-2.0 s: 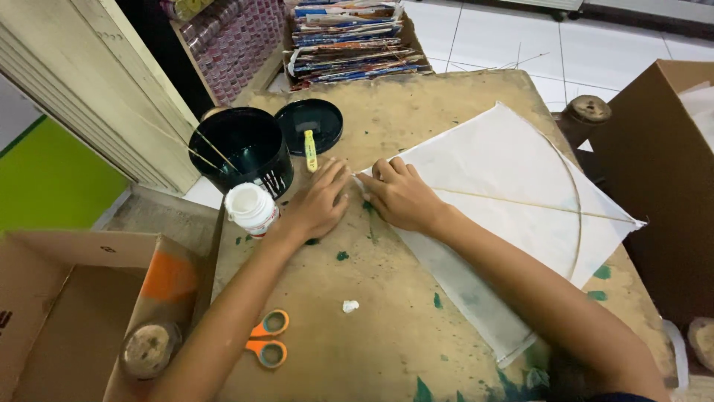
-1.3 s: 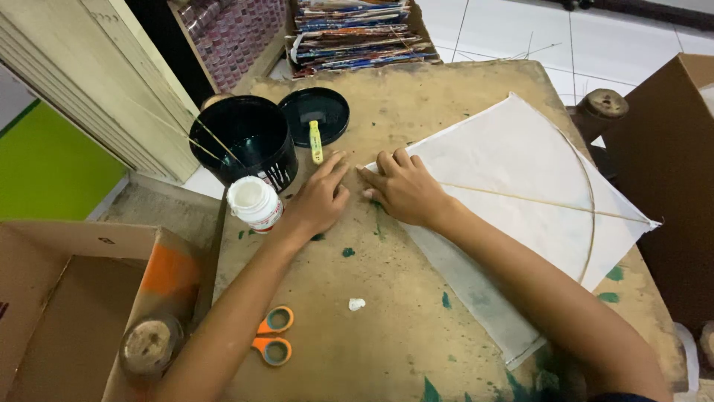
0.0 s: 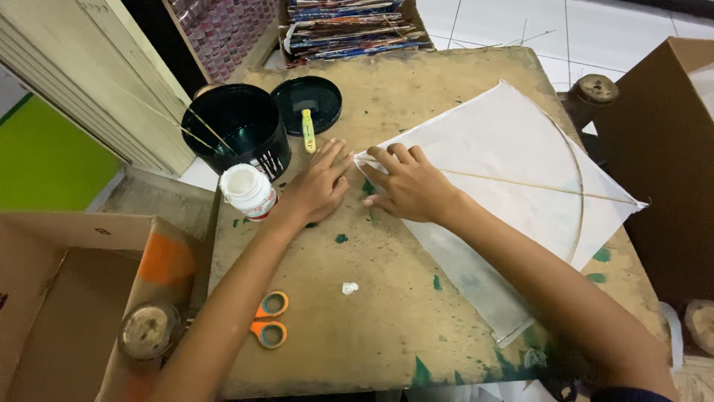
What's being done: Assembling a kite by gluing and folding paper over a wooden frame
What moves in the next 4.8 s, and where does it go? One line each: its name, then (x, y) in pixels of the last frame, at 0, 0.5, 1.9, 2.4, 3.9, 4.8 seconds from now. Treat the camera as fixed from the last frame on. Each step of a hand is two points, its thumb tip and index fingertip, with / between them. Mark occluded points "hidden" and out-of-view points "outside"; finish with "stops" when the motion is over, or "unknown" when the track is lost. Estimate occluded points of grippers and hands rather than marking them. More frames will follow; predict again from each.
left hand: (342, 178)/(354, 155) (343, 179)/(354, 156) (363, 181)/(356, 155) (362, 178)/(349, 154) (381, 242)/(369, 242) (377, 243)/(369, 241)
right hand: (364, 204)/(365, 168) (374, 213)/(374, 175) (394, 236)/(388, 193) (452, 279)/(424, 223) (427, 257)/(415, 221) (428, 245)/(421, 215)

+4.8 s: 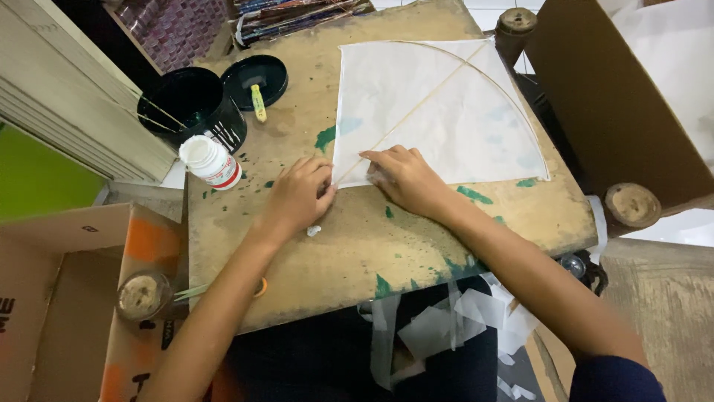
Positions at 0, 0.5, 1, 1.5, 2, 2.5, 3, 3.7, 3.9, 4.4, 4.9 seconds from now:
white paper kite with wooden frame: (426, 114) (428, 112) (428, 111) (432, 107) (416, 110) (407, 106) (410, 99) (392, 114) (392, 113) (407, 117) (414, 127)
left hand: (333, 188)/(326, 188) (346, 183)/(332, 174) (355, 182)/(339, 150) (351, 172)/(337, 141) (356, 179)/(366, 160) (347, 166)/(356, 167) (329, 151)/(339, 150) (331, 155)/(313, 144) (342, 149)/(314, 130) (330, 155)/(336, 132) (322, 136)/(324, 115)
right hand: (377, 181)/(364, 155) (379, 177)/(373, 152) (428, 174)/(424, 150) (447, 181)/(432, 158) (411, 186)/(395, 151) (464, 172)/(461, 133) (458, 177)/(458, 140) (401, 187)/(390, 157) (416, 161)/(411, 131) (428, 144)/(422, 115) (426, 156)/(417, 130)

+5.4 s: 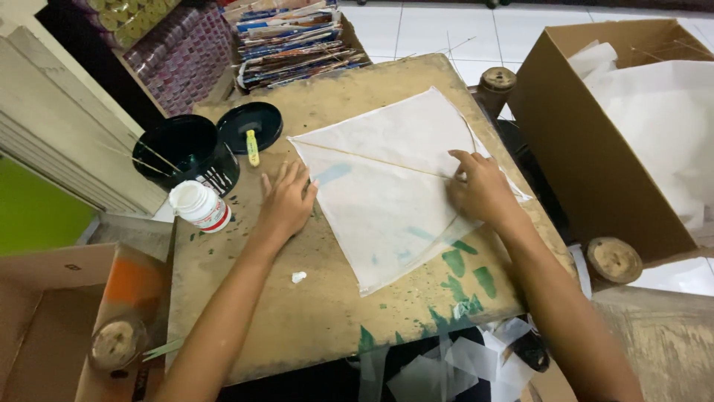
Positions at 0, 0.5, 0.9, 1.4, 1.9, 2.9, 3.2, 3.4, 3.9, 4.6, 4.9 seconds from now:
white glue jar with red label: (200, 207) (200, 207) (200, 207) (200, 207) (200, 207) (200, 207) (200, 207) (200, 207) (205, 206) (227, 198) (284, 179)
left hand: (318, 182)/(308, 170) (312, 183)/(307, 165) (312, 183)/(312, 162) (318, 188)/(320, 167) (321, 187)/(323, 170) (315, 176)/(319, 157) (297, 148)/(298, 130) (250, 163)/(252, 145) (177, 224)/(157, 188) (223, 214)/(195, 190) (271, 195)/(253, 160)
right hand: (452, 186)/(450, 156) (453, 192)/(452, 155) (448, 196)/(444, 160) (419, 190)/(410, 162) (417, 182)/(410, 157) (410, 176)/(406, 147) (390, 163)/(388, 135) (325, 175)/(321, 146) (212, 223)/(195, 197) (247, 212)/(231, 184) (304, 199)/(286, 168)

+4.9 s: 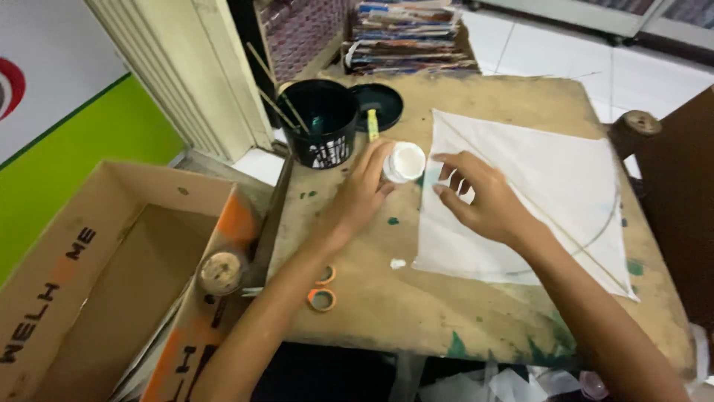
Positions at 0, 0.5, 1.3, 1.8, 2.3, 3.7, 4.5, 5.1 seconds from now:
white glue jar with red label: (402, 164) (417, 187) (418, 185) (416, 190) (405, 196) (408, 201) (401, 190) (387, 190)
left hand: (400, 177)/(395, 139) (418, 206)/(423, 170) (405, 207)/(428, 180) (408, 200)/(426, 172) (391, 211)/(417, 176) (407, 226)/(423, 184) (405, 215)/(410, 169) (406, 192)/(377, 130)
right hand: (441, 191)/(435, 157) (443, 227)/(436, 199) (442, 237)/(428, 204) (439, 237)/(428, 201) (431, 247)/(415, 205) (442, 233)/(431, 206) (444, 221)/(432, 191) (454, 201)/(455, 173)

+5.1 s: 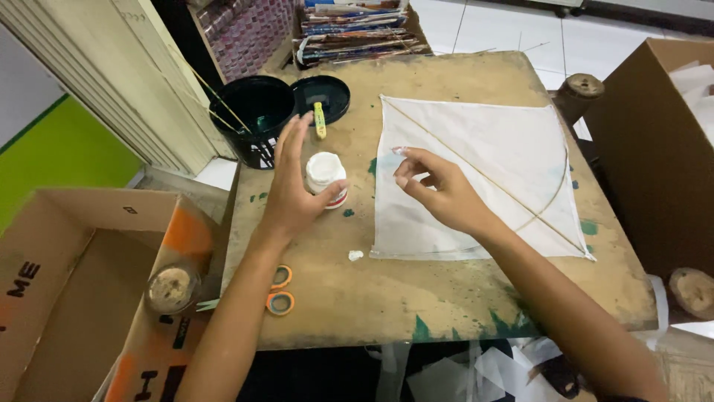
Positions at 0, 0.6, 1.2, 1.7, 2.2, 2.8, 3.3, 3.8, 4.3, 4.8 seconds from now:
white paper kite with wooden frame: (475, 179) (483, 178) (481, 180) (485, 187) (490, 188) (492, 187) (489, 188) (482, 185) stops
left hand: (345, 179)/(304, 119) (393, 190)/(400, 161) (414, 201)/(417, 174) (413, 186)/(411, 155) (399, 169)/(394, 143) (389, 155)/(388, 128) (389, 157)/(386, 125) (382, 157)/(381, 126) (383, 161)/(382, 134) (389, 177)/(392, 148)
right hand: (399, 183)/(397, 155) (465, 223)/(474, 183) (488, 233)/(477, 181) (521, 234)/(509, 177) (536, 221)/(524, 170) (493, 219)/(490, 174) (489, 220)/(481, 179) (524, 206)/(502, 170) (525, 173)/(508, 155) (495, 172)/(488, 143)

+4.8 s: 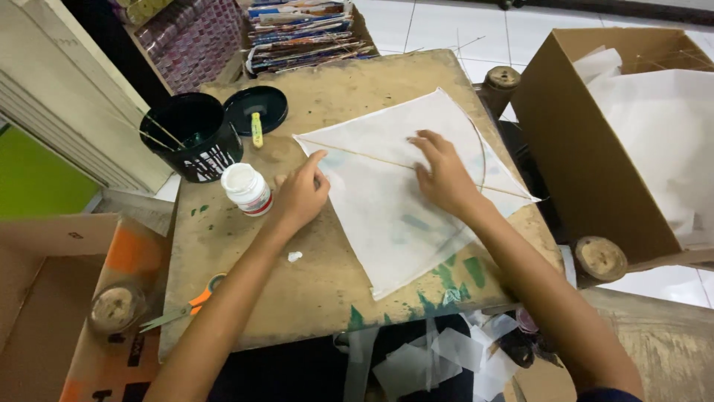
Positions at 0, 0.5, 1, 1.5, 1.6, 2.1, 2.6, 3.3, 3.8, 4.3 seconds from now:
white paper kite with wooden frame: (407, 179) (412, 182) (410, 178) (411, 177) (410, 178) (421, 188) (421, 187) (420, 189) stops
left hand: (323, 181)/(324, 153) (308, 192)/(316, 173) (301, 184)/(311, 170) (306, 191)/(312, 176) (307, 192)/(314, 177) (307, 191)/(314, 176) (309, 192)/(314, 174) (310, 192)/(313, 174) (309, 207)/(327, 187) (308, 212)/(324, 196)
right hand: (419, 167)/(409, 141) (341, 213)/(327, 189) (314, 209)/(318, 186) (316, 215)/(319, 188) (315, 219)/(320, 190) (339, 224)/(329, 198) (320, 225)/(326, 196) (329, 247)/(331, 207) (361, 219)/(341, 208) (357, 223)/(339, 215)

